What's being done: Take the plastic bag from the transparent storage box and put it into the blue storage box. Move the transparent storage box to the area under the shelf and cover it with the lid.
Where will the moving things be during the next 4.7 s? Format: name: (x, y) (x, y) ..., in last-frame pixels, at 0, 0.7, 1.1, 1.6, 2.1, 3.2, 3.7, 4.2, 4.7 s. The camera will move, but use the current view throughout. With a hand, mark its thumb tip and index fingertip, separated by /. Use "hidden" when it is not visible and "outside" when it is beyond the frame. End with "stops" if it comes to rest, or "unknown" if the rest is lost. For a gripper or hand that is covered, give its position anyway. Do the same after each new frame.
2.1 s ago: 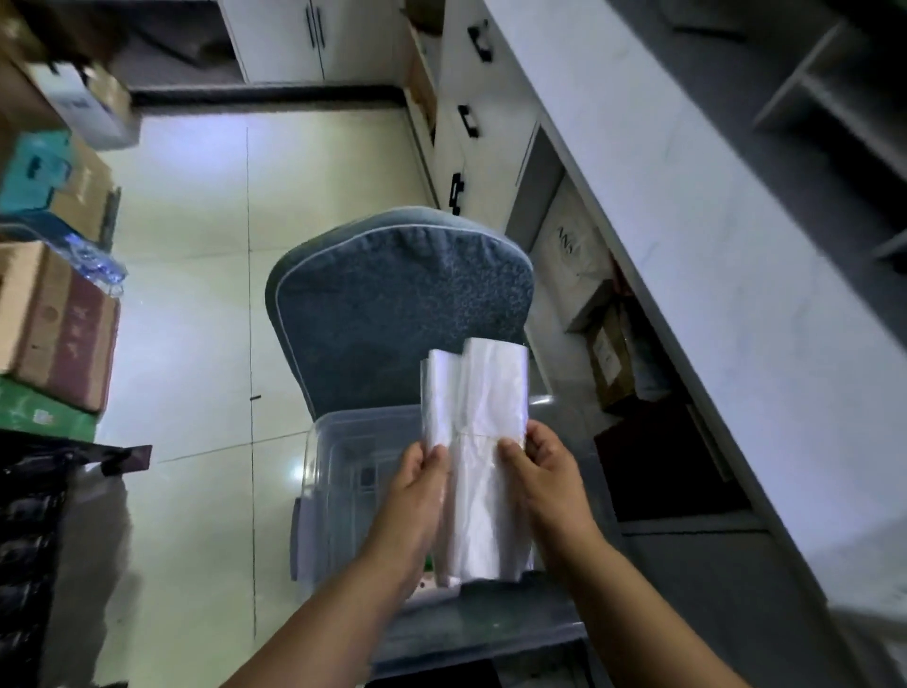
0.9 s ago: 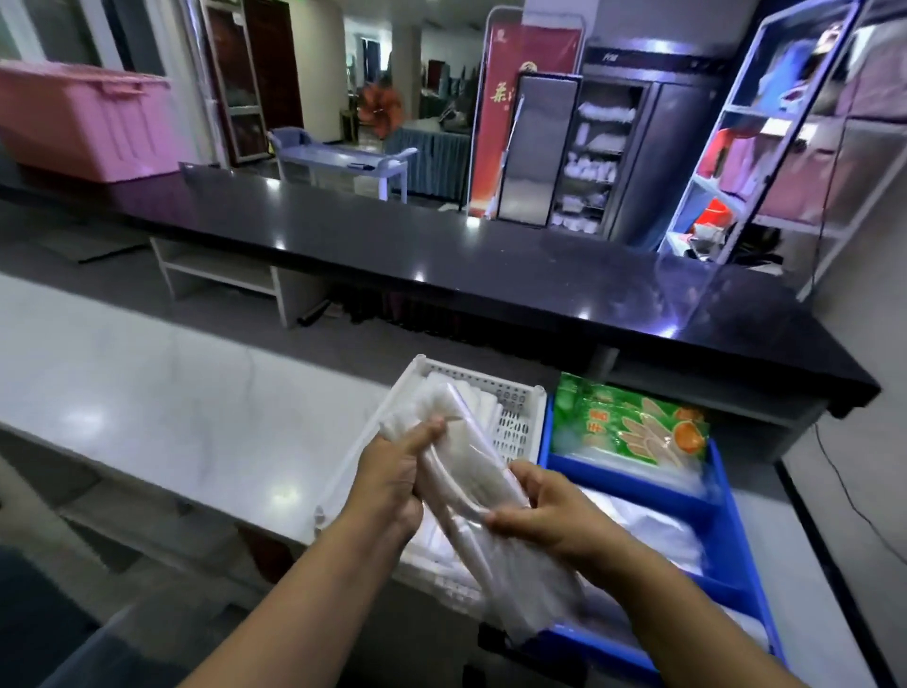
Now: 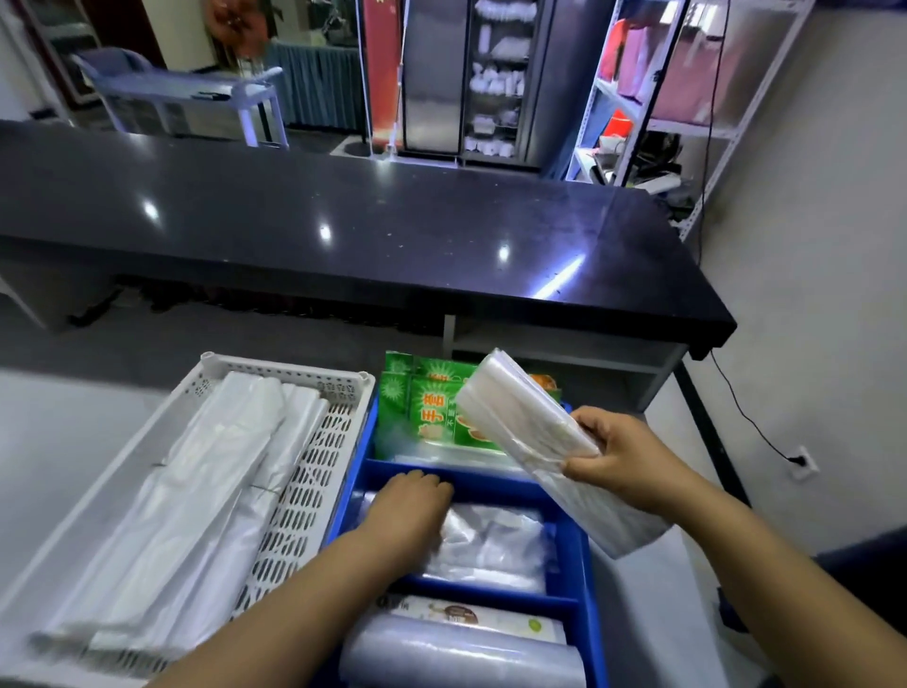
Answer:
bundle of folded white plastic bags: (560, 451) (441, 491) (433, 502) (460, 486) (459, 490) (430, 507) (301, 676) hidden hidden
clear plastic bag pack: (471, 543) (465, 563) (461, 562) (459, 549) (459, 549) (459, 549) (459, 549) hidden hidden
left hand: (433, 518)/(438, 497) (429, 554)/(428, 549) (426, 551)/(424, 553) (412, 557)/(420, 522) (396, 561)/(407, 513) (353, 525)/(358, 512) outside outside outside
right hand: (555, 472)/(552, 440) (479, 505)/(462, 484) (472, 522)/(455, 477) (497, 489)/(489, 474) (514, 541)/(510, 505) (499, 508)/(498, 502) outside outside outside

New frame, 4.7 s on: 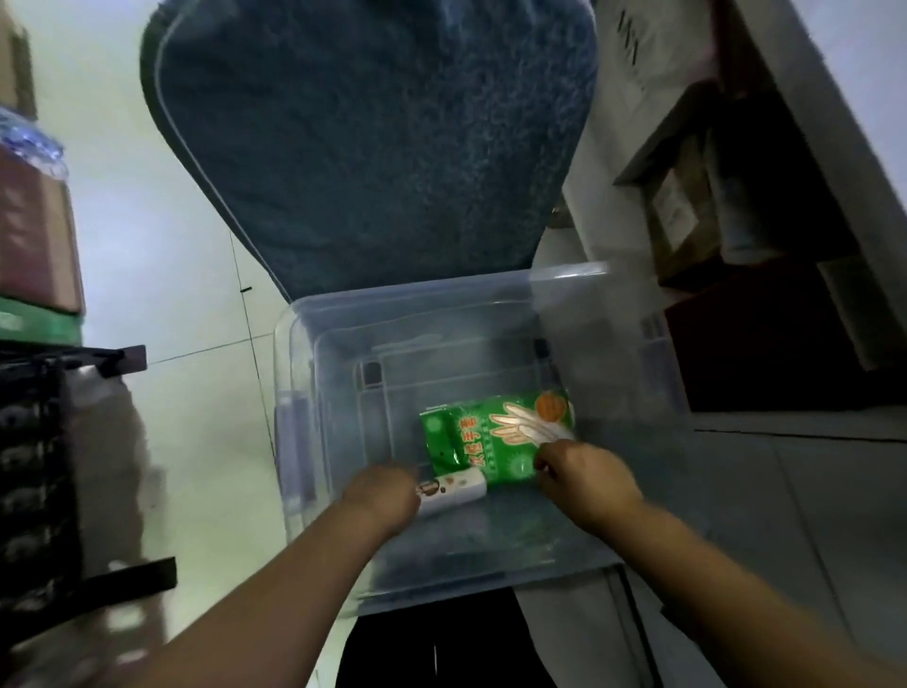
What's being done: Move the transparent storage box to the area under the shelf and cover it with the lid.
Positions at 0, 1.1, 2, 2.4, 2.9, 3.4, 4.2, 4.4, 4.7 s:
transparent storage box: (475, 433) (475, 433) (468, 429) (471, 461) outside outside hidden hidden hidden
small white printed roll: (437, 494) (421, 432) (388, 487) stops
green pack of disposable gloves: (499, 436) (494, 450) (497, 457) stops
left hand: (414, 498)/(412, 477) (427, 379)/(429, 362) (468, 294)/(471, 282) (489, 337)/(481, 324) outside outside unknown
right hand: (538, 467)/(534, 460) (571, 432)/(569, 430) (554, 551)/(584, 561) (523, 626)/(525, 642) outside unknown

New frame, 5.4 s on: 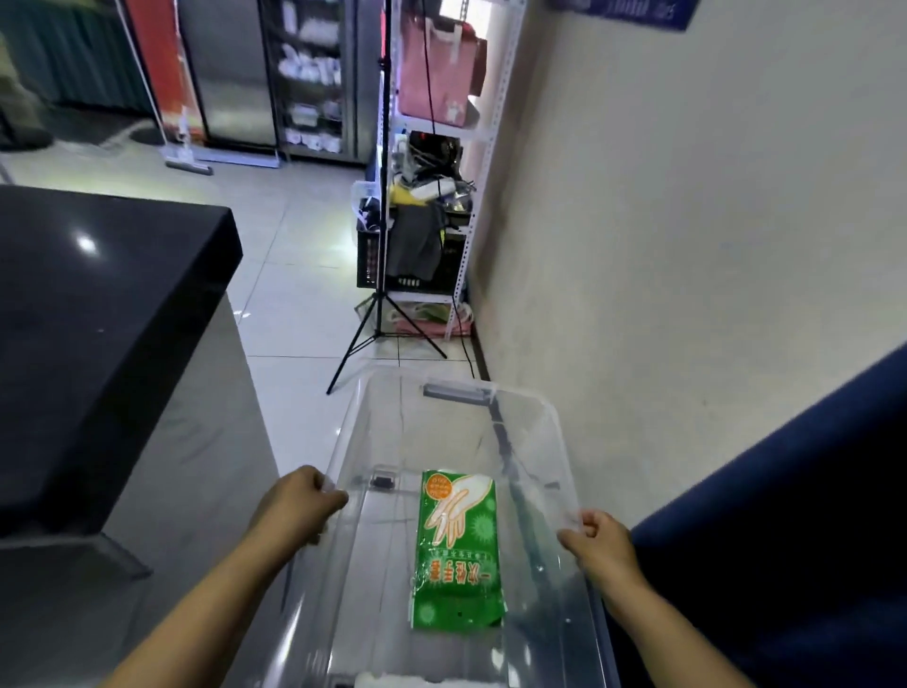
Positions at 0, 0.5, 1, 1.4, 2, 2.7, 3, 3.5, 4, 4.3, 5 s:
transparent storage box: (453, 546) (403, 363) (356, 268) (303, 225) (198, 166) (224, 122) (240, 118) (276, 136) (303, 183) (312, 207) (316, 212)
left hand: (336, 491)/(325, 495) (314, 340)/(313, 339) (284, 263)/(280, 263) (232, 227)/(230, 230) (133, 151)/(130, 148) (178, 111)/(175, 107) (204, 102)/(201, 101) (251, 124)/(250, 124) (278, 177)/(278, 176) (287, 203)/(287, 203) (294, 206)/(294, 207)
right hand: (557, 528)/(561, 517) (478, 347)/(482, 340) (398, 245)/(397, 241) (338, 202)/(335, 197) (249, 159)/(247, 155) (264, 125)/(263, 121) (279, 122)/(281, 121) (309, 144)/(314, 146) (329, 190)/(334, 192) (336, 213)/(342, 214) (340, 217)/(345, 218)

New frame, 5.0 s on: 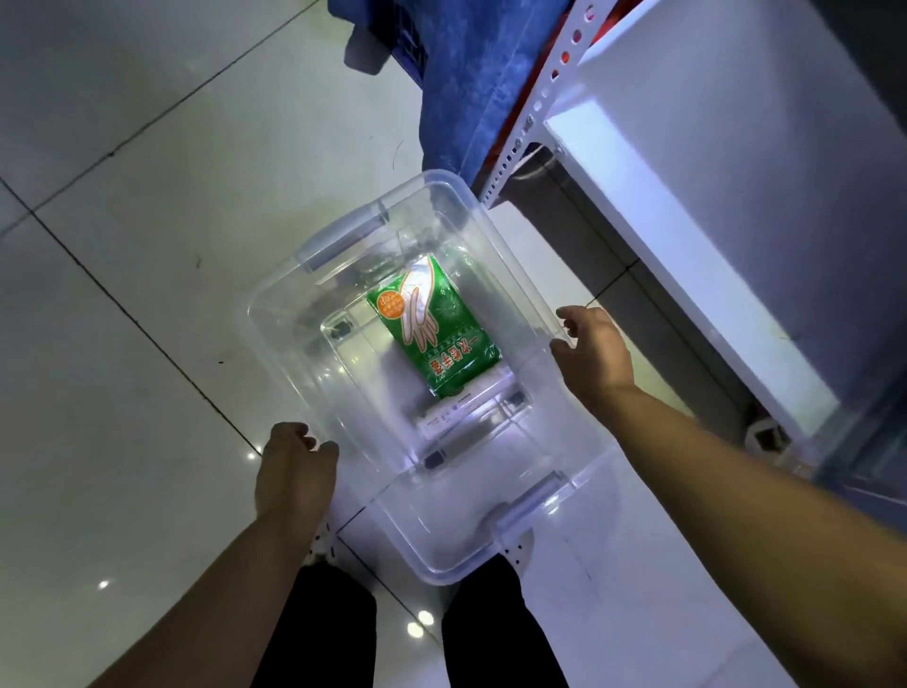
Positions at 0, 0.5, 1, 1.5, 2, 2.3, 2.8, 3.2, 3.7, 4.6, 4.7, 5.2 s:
transparent box lid: (857, 454) (857, 454) outside (864, 437) (519, 417) (445, 376) (438, 370) (440, 369) (440, 371) (438, 379) (438, 374) (447, 371)
left hand: (329, 443)/(316, 430) (506, 392)/(515, 379) (544, 470)/(572, 478) (709, 429)/(725, 406) (392, 414)/(366, 404) (315, 420)/(306, 423) (317, 431)/(283, 410) (400, 503)/(426, 418) (407, 500)/(430, 419) (338, 269)/(326, 247) (337, 268)/(328, 232) (303, 281)/(280, 230)
right hand: (557, 340)/(560, 314) outside outside (764, 626)/(807, 628) (502, 664)/(533, 649) (398, 602)/(426, 573) (484, 541)/(546, 536) (525, 511)/(549, 522) (529, 514)/(533, 530) (401, 360)/(413, 323) (401, 359)/(412, 321) (482, 358)/(502, 327)

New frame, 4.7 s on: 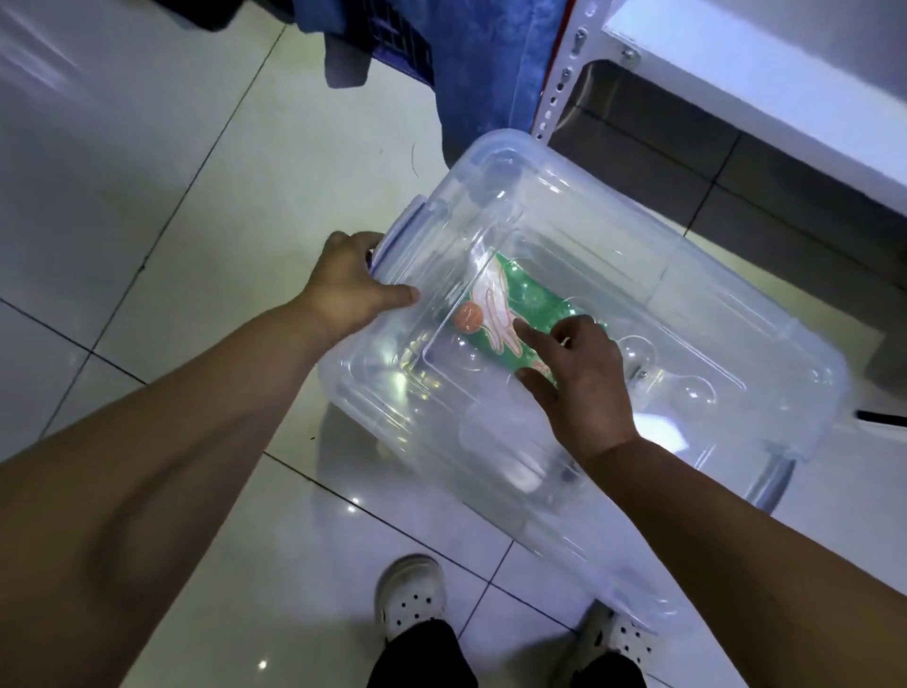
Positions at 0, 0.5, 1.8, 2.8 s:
transparent storage box: (570, 386) (582, 380) outside outside
transparent box lid: (578, 376) (588, 369) outside hidden
left hand: (417, 294)/(390, 259) (386, 323)/(341, 274) outside unknown
right hand: (525, 373)/(526, 325) (628, 339)/(641, 293) outside outside

